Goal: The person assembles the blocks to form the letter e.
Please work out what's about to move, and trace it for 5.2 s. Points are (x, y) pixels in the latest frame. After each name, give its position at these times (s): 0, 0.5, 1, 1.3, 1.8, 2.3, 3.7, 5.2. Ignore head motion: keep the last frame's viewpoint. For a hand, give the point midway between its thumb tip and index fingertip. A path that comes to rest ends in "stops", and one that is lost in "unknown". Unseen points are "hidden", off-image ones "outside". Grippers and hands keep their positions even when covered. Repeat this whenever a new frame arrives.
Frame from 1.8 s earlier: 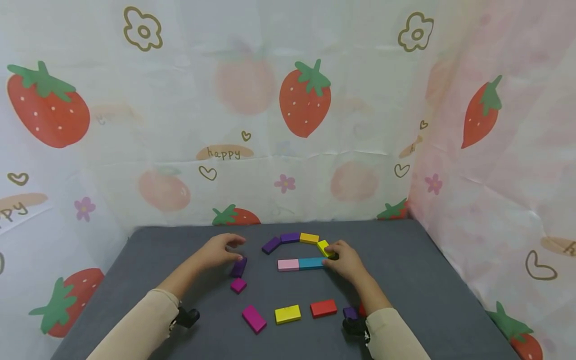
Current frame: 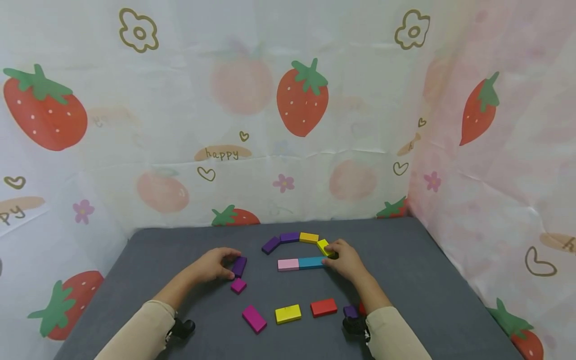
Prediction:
purple rectangular block: (239, 266) (243, 262) (253, 259) (257, 260) (260, 262) stops
left hand: (239, 258) (243, 254) (252, 252) (256, 253) stops

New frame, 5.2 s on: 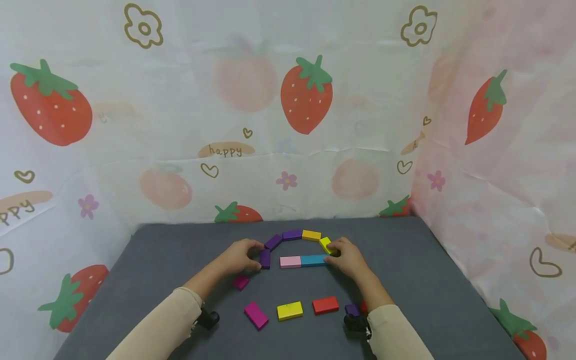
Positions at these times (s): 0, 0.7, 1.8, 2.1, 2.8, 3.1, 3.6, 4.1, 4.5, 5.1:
small magenta square block: (241, 283) (241, 283) (242, 282) (242, 282) (246, 274) (252, 267) (262, 260) (267, 257) (271, 256) (274, 259)
left hand: (261, 251) (244, 256) (244, 274) (245, 276) (250, 268) (255, 262) (264, 255) (269, 251) (272, 250) (275, 253)

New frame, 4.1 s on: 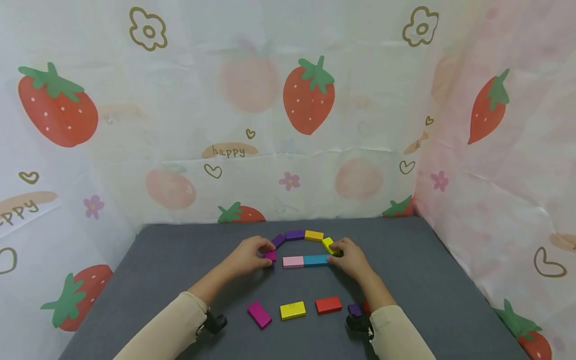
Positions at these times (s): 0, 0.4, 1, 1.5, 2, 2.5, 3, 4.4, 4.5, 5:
left hand: (272, 252) (275, 251) (278, 253) (278, 254) (278, 256) (278, 257) (278, 257) (269, 253) (267, 255) (259, 266)

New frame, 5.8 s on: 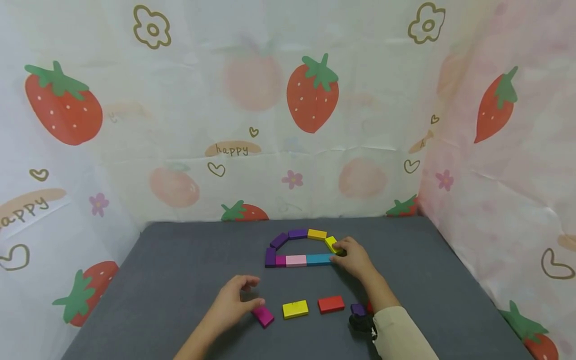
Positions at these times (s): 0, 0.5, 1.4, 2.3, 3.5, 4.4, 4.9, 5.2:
long magenta rectangular block: (263, 314) (261, 313) (262, 312) (260, 305) (269, 282) (273, 279) stops
left hand: (262, 284) (261, 298) (261, 305) (261, 298) (268, 274) (271, 271) stops

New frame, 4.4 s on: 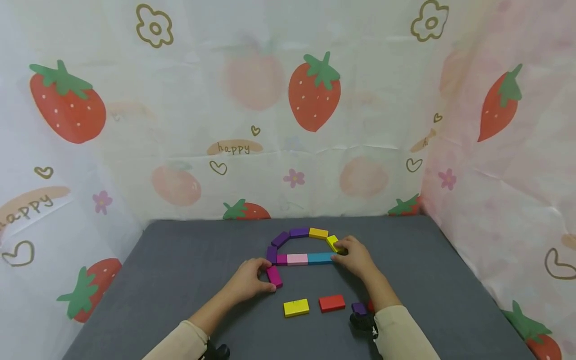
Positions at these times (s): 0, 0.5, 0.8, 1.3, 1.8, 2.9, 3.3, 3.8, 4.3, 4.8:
left hand: (273, 270) (274, 269) (275, 269) (274, 269) (272, 264) (282, 259) stops
right hand: (327, 246) (327, 246) (327, 246) (327, 246) (327, 245) (327, 245) (327, 246) (327, 242) (316, 247) (299, 262)

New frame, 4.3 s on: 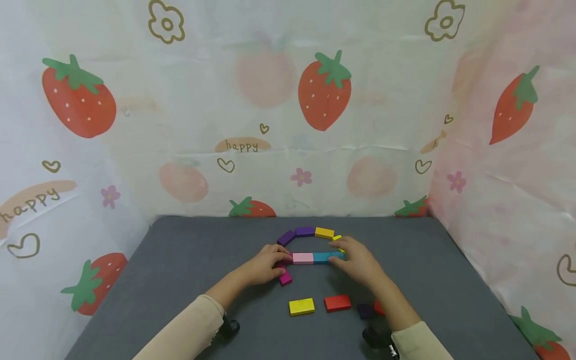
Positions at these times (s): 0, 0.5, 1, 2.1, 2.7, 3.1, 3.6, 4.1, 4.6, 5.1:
yellow rectangular block: (301, 307) (301, 307) (301, 307) (301, 307) (302, 306) (301, 296) (302, 289) stops
right hand: (323, 247) (305, 262) (296, 280) (295, 299) (296, 299) (296, 291) (298, 283) stops

